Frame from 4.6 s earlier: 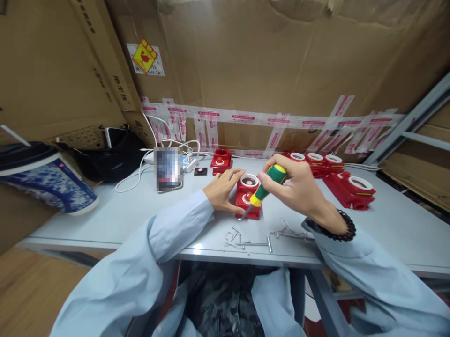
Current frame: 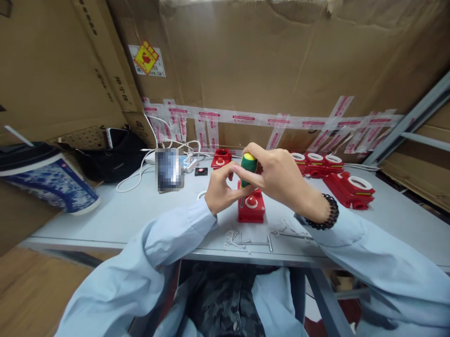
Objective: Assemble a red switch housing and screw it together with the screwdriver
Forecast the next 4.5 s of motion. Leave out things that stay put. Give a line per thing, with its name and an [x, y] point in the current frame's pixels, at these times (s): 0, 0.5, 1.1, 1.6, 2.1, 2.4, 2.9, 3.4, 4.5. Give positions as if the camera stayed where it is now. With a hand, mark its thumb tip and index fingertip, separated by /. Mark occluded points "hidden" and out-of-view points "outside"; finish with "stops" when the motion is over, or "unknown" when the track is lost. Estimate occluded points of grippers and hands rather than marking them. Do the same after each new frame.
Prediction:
left hand: [256, 186]/[244, 181] [257, 188]/[243, 181] [252, 183]/[238, 181] [252, 185]/[242, 183] [250, 186]/[239, 183] [254, 189]/[245, 176] [254, 192]/[245, 179] [253, 189]/[248, 184] [181, 162]/[161, 150]
right hand: [236, 165]/[246, 163] [239, 165]/[249, 166] [235, 164]/[246, 159] [241, 168]/[244, 161] [236, 170]/[240, 158] [239, 167]/[244, 160] [239, 170]/[242, 163] [245, 173]/[246, 162] [243, 172]/[250, 165]

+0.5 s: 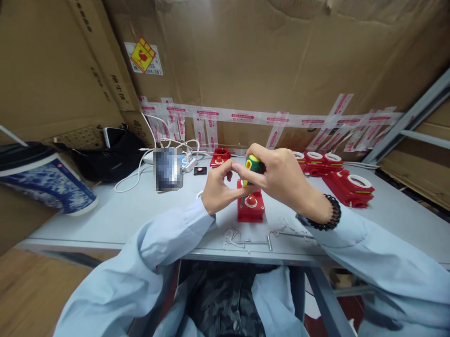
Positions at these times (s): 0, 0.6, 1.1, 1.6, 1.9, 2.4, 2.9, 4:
left hand: [256, 187]/[242, 180] [251, 182]/[237, 180] [251, 184]/[241, 182] [249, 185]/[238, 182] [253, 188]/[244, 175] [253, 191]/[244, 178] [252, 188]/[247, 183] [180, 162]/[159, 150]
right hand: [237, 163]/[248, 165] [234, 163]/[245, 158] [239, 167]/[243, 160] [235, 169]/[238, 157] [237, 166]/[243, 159] [237, 169]/[241, 162] [244, 172]/[245, 161] [242, 171]/[249, 164]

